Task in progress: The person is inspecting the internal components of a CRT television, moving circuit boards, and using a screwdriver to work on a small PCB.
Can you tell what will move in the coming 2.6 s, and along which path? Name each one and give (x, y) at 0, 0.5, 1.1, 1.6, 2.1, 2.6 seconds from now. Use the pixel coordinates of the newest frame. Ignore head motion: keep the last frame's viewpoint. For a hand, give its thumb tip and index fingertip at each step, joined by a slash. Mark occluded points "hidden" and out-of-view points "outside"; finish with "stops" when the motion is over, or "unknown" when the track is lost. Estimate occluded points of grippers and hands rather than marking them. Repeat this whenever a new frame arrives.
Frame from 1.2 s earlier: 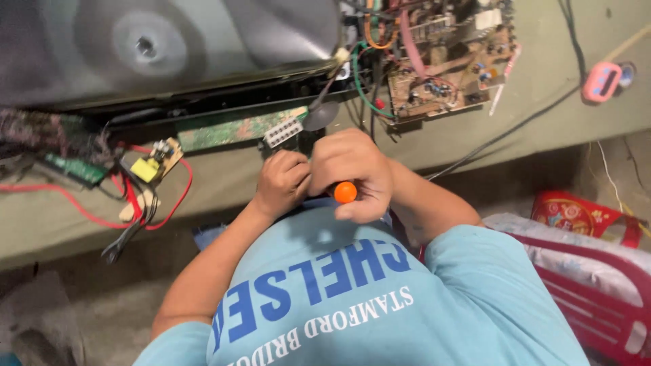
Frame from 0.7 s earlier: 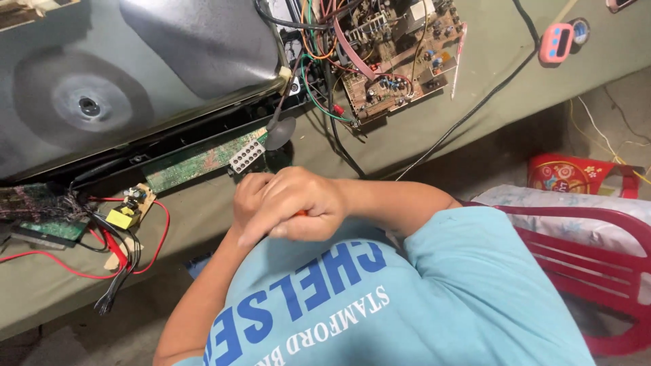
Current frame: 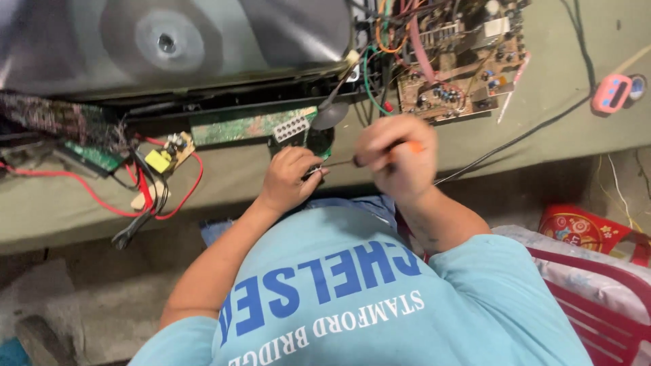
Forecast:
orange and black screwdriver: (374, 158) (365, 175) (357, 182) (369, 186) stops
right hand: (404, 149)/(370, 148) (416, 206)/(381, 197) (401, 211)/(371, 204) (412, 233)/(374, 221) (409, 236)/(387, 228) (397, 231)/(387, 224)

